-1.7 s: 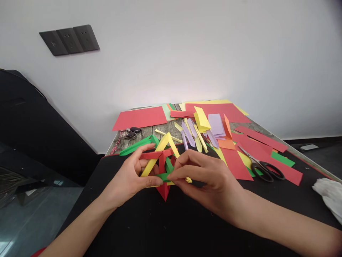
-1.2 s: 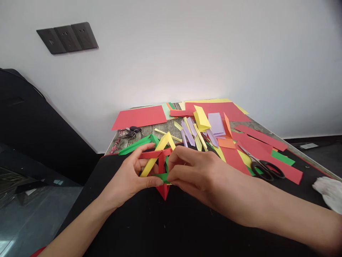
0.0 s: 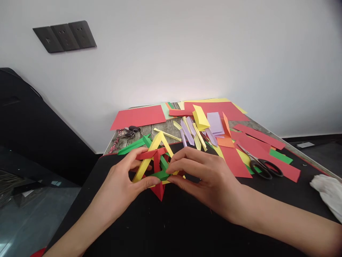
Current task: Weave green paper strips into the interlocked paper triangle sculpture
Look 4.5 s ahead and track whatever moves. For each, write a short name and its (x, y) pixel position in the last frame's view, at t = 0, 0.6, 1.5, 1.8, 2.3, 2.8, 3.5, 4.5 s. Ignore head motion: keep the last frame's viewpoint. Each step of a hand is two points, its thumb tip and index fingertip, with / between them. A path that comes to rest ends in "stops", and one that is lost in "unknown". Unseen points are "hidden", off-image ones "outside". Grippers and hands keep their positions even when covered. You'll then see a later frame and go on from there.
left hand: (160, 179)/(150, 150) (149, 174)/(144, 154) (161, 176)/(173, 172) (162, 176)/(169, 171) (163, 175)/(168, 173) (163, 174)/(169, 173) (162, 175)/(168, 173) (161, 173)/(169, 170)
right hand: (171, 176)/(168, 178) (170, 175)/(172, 171) (167, 179)/(166, 168) (166, 179)/(166, 165) (166, 180)/(166, 166) (166, 181)/(162, 157) (168, 182)/(155, 149) (168, 182)/(164, 171)

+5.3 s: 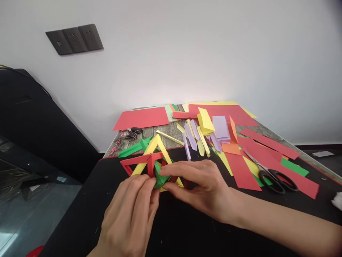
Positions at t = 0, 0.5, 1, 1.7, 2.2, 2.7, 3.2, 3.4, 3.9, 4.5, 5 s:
red, yellow and green paper triangle sculpture: (153, 168) (152, 174) (153, 175) (153, 175) (154, 175) (152, 173) stops
left hand: (152, 191)/(156, 184) (153, 198)/(155, 195) (153, 198)/(156, 198) (155, 199)/(160, 200) (148, 189)/(148, 188) (150, 187)/(146, 193) (153, 188)/(146, 194) (153, 188)/(146, 194) (152, 187)/(145, 195) (153, 190)/(143, 196) (153, 189)/(142, 194)
right hand: (166, 186)/(159, 179) (163, 190)/(159, 183) (164, 189)/(157, 182) (166, 189)/(155, 189) (166, 191)/(156, 194) (164, 190)/(154, 193) (170, 192)/(155, 188) (168, 191)/(153, 188) (167, 189)/(152, 194) (163, 192)/(150, 195) (165, 192)/(150, 193)

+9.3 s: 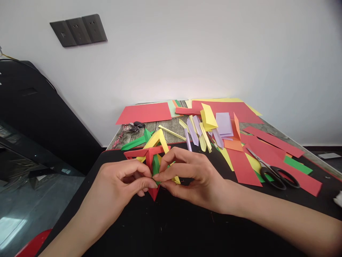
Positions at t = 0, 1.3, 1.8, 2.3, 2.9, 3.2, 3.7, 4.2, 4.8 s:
left hand: (155, 179)/(151, 186) (156, 183)/(153, 180) (155, 183)/(152, 185) (156, 181)/(153, 185) (155, 179)/(153, 187) (156, 182)/(152, 183) (157, 179)/(154, 184) (153, 178)/(153, 181) (156, 180)/(154, 179)

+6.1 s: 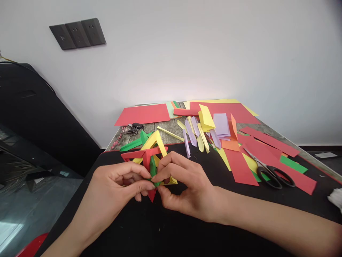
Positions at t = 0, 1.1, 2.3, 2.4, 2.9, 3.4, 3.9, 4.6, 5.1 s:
red, yellow and green paper triangle sculpture: (151, 164) (149, 164) (143, 167) stops
left hand: (154, 182)/(150, 180) (150, 180)/(150, 186) (139, 184)/(145, 183) (140, 185)/(146, 184) (137, 189)/(145, 191) (140, 188)/(147, 189) (137, 188)/(146, 189) (137, 189)/(148, 190) (134, 193)/(138, 193)
right hand: (164, 184)/(155, 188) (161, 180)/(150, 181) (152, 183)/(140, 184) (153, 184)/(141, 185) (155, 183)/(143, 184) (157, 183)/(145, 179) (156, 183)/(146, 175) (155, 183)/(150, 186) (153, 185)/(151, 180)

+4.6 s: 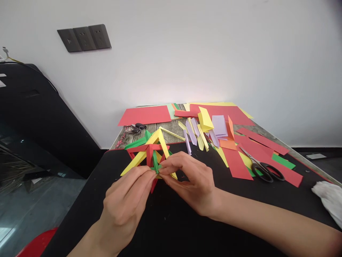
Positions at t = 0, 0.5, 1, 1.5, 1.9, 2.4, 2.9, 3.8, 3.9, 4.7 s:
red, yellow and green paper triangle sculpture: (153, 158) (153, 158) (153, 159) (152, 159) (153, 159) (153, 160) (152, 159) (141, 150) (140, 151) (133, 150)
left hand: (148, 178)/(158, 178) (145, 181)/(150, 180) (138, 178)/(124, 158) (142, 180)/(131, 163) (138, 184)/(127, 165) (127, 179)/(121, 161) (144, 178)/(141, 157) (132, 150)/(132, 134) (138, 148)/(138, 136) (156, 158)/(155, 164)
right hand: (164, 172)/(161, 174) (162, 175)/(162, 169) (168, 172)/(178, 149) (150, 179)/(164, 143) (173, 169)/(175, 146) (176, 174)/(175, 152) (179, 160)/(170, 148) (169, 159)/(166, 149) (168, 159)/(166, 149) (163, 163)/(160, 156)

